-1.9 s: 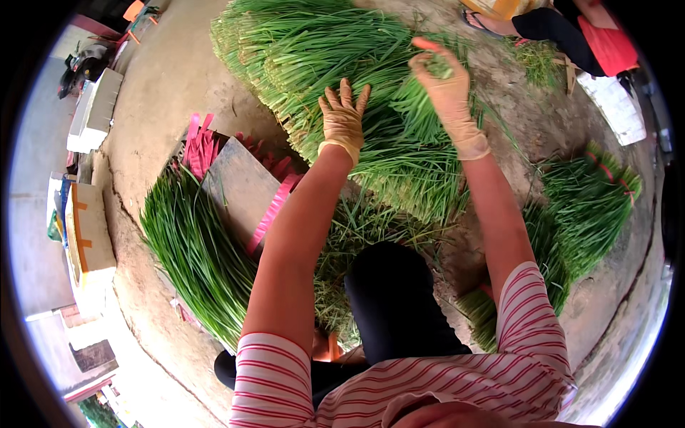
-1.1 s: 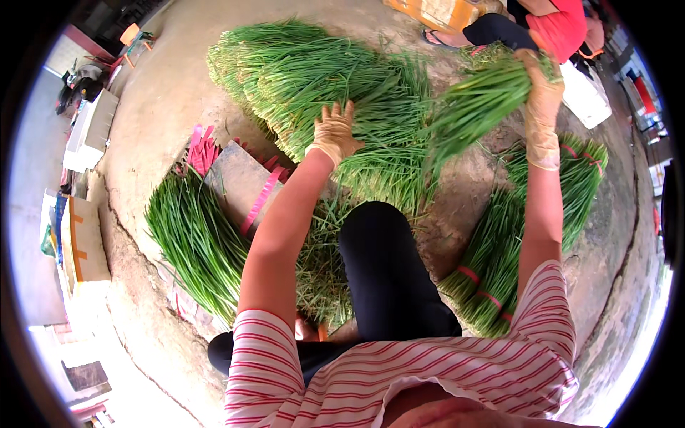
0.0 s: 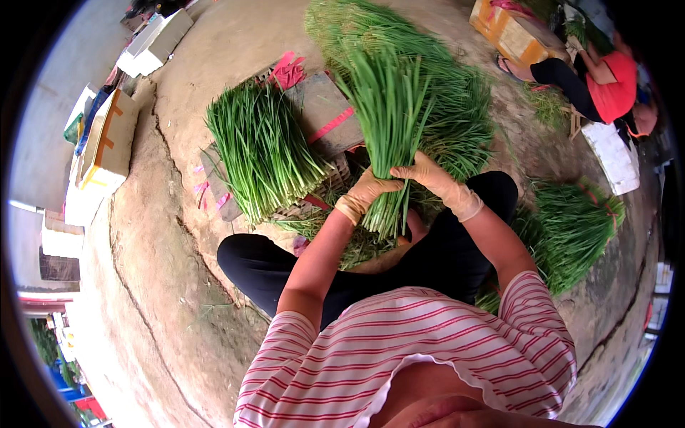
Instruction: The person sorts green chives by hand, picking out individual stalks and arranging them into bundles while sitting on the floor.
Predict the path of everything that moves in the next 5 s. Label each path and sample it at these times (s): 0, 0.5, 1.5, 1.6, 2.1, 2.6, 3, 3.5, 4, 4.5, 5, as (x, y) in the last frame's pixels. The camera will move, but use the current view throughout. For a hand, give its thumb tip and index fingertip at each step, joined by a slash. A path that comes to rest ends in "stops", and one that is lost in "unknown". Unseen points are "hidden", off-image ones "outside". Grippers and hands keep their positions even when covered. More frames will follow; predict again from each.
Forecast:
bunch of green chives: (390, 139) (352, 64) (404, 82) (441, 88) (470, 108) (472, 113) (473, 112) (467, 112) (467, 115) (466, 116) (460, 117)
left hand: (399, 184)/(401, 164) (370, 98)/(322, 66) (384, 37)/(360, 5) (322, 61)/(313, 56) (415, 156)/(408, 149) (373, 158)/(374, 157) (398, 146)/(386, 143) (374, 144)/(380, 145) (375, 149)/(366, 144) (389, 149)/(376, 148) (378, 147)/(371, 150)
right hand: (397, 170)/(388, 149) (339, 97)/(343, 74) (410, 42)/(408, 32) (464, 55)/(455, 42) (494, 82)/(487, 68) (506, 82)/(499, 70) (504, 82)/(494, 68) (506, 80)/(495, 67) (505, 81)/(493, 67) (502, 82)/(488, 67) (492, 80)/(480, 65)

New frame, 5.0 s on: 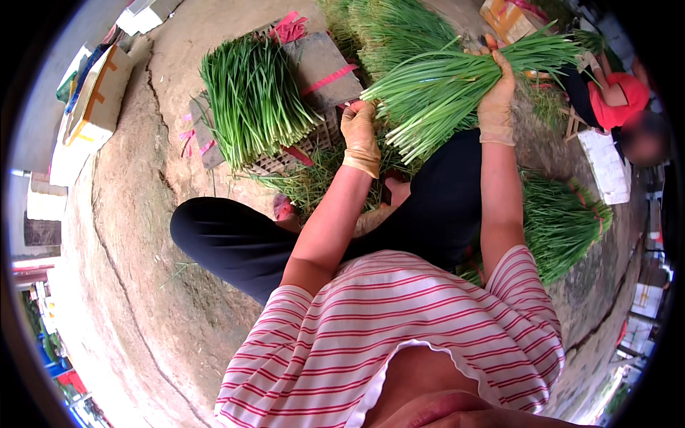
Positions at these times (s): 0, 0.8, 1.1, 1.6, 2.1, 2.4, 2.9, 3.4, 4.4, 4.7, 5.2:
left hand: (373, 101)/(366, 104) (391, 107)/(384, 110) (381, 94)/(390, 96) (373, 103)/(374, 106) (382, 105)/(375, 104) (380, 100)/(381, 104) (380, 107)/(384, 112) (378, 107)/(379, 101) (370, 108)/(371, 100) (377, 106)/(380, 98) (359, 105)/(368, 115)
right hand: (497, 53)/(486, 38) (501, 54)/(491, 41) (495, 54)/(486, 40) (509, 58)/(498, 43) (510, 59)/(498, 43) (509, 59)/(497, 41) (504, 57)/(493, 40) (512, 60)/(501, 44) (513, 62)/(501, 46) (508, 61)/(495, 44) (514, 65)/(499, 46)

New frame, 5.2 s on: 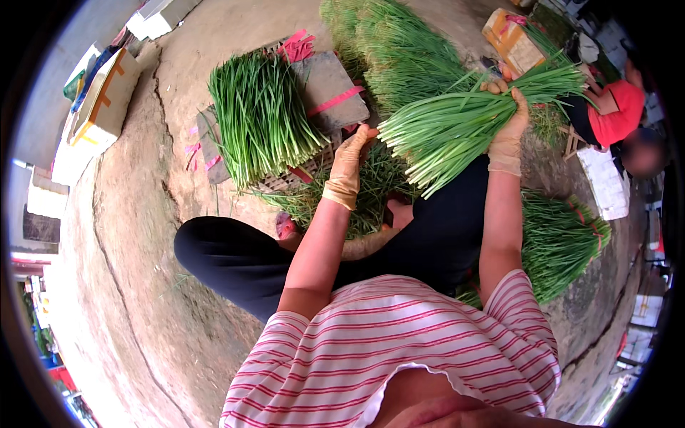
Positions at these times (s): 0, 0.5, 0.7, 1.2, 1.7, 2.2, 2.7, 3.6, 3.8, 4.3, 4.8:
bunch of green chives: (473, 116) (465, 110) (403, 109) (325, 105) (277, 133) (265, 140) (262, 139) (265, 139) (262, 140) (266, 144) (273, 140)
left hand: (364, 128)/(373, 137) (410, 166)/(371, 113) (421, 143)/(397, 98) (327, 87)/(334, 76) (261, 94)/(276, 73) (229, 112)/(239, 90) (229, 108)/(238, 85) (235, 107)/(242, 85) (227, 108)/(238, 84) (235, 110)/(245, 85) (256, 110)/(263, 84)
right hand: (516, 88)/(502, 69) (486, 81)/(471, 64) (391, 90)/(379, 72) (283, 54)/(276, 57) (322, 148)/(312, 141) (360, 159)/(340, 135) (329, 181)/(325, 172) (337, 185)/(340, 178) (406, 156)/(392, 158) (398, 165)/(391, 166) (333, 126)/(335, 122)

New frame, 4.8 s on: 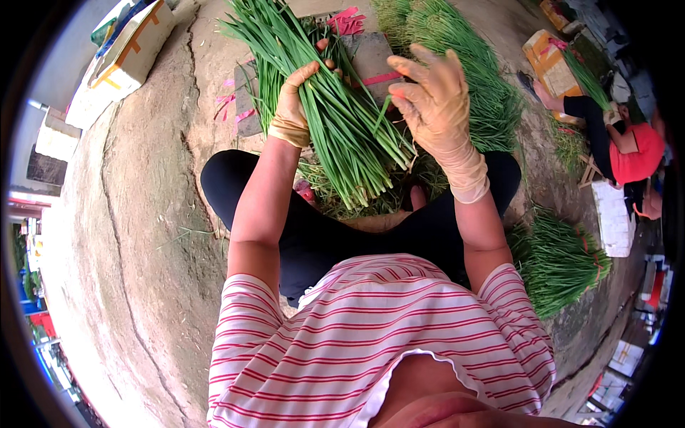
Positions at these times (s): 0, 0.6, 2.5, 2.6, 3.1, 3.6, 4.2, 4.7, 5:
bunch of green chives: (324, 98) (323, 97) (302, 92) (300, 90) (305, 92) (311, 94) stops
left hand: (315, 65)/(324, 44) (323, 62)/(328, 42) (281, 56)/(286, 38) (278, 53)/(283, 37) (280, 55)/(286, 39) (290, 56)/(297, 40) stops
right hand: (394, 94)/(397, 91) (363, 100)/(377, 91) (451, 190)/(445, 185) (429, 179)/(429, 170) (411, 202)/(413, 194) (373, 155)/(366, 147) (385, 138)/(388, 134) (394, 190)/(401, 184) (375, 179)/(379, 168)

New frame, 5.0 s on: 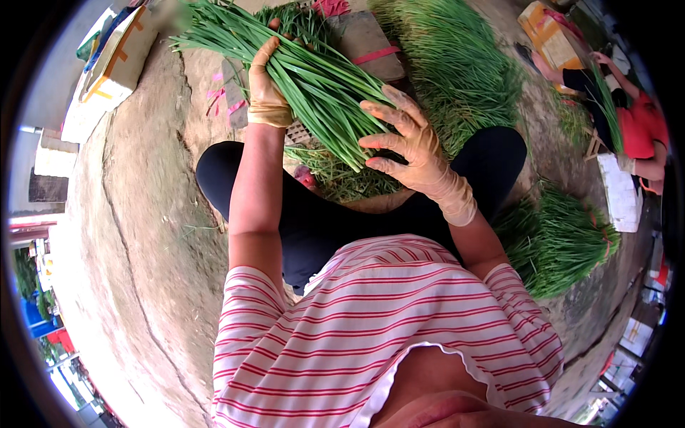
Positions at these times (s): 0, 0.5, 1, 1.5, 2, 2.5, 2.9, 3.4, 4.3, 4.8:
bunch of green chives: (300, 77) (300, 76) (337, 85) (355, 97) (350, 100) (334, 87) (329, 87) (314, 74) (291, 63) (283, 57)
left hand: (274, 40)/(280, 24) (275, 42)/(281, 23) (339, 51)/(348, 47) (348, 50)/(364, 49) (344, 53)/(351, 53) (313, 39)/(321, 41) (311, 43)/(316, 44) (296, 41)/(302, 42) (257, 35)/(279, 29) (240, 38)/(257, 34)
right hand: (370, 160)/(374, 148) (376, 155)/(385, 147) (400, 121)/(374, 96) (387, 119)/(363, 110) (368, 121)/(353, 101) (394, 77)/(385, 51) (414, 86)/(415, 82) (438, 157)/(435, 157) (365, 93)/(364, 87) (450, 89)/(423, 99)

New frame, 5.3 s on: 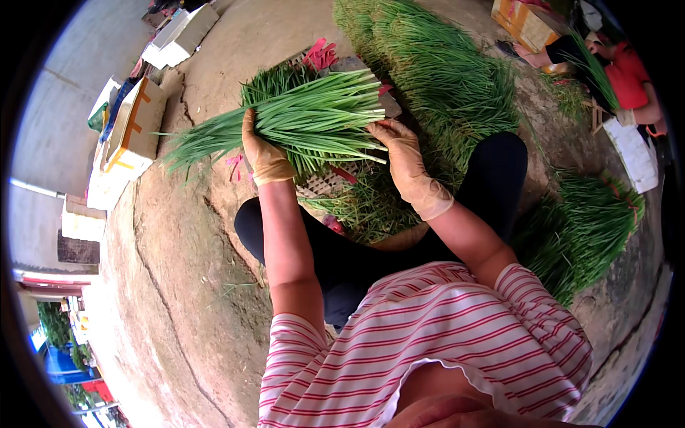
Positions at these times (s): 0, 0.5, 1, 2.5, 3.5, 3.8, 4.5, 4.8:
left hand: (249, 109)/(261, 102) (250, 110)/(261, 103) (246, 111)/(257, 103) (251, 111)/(262, 104) (247, 114)/(262, 103) (242, 117)/(259, 105) (235, 121)/(247, 107) (236, 120)/(250, 106)
right hand: (371, 128)/(371, 123) (371, 124)/(366, 120) (430, 115)/(421, 111) (374, 130)/(372, 128) (380, 133)/(383, 129) (411, 115)/(406, 110) (389, 133)/(382, 152) (323, 202)/(328, 194)

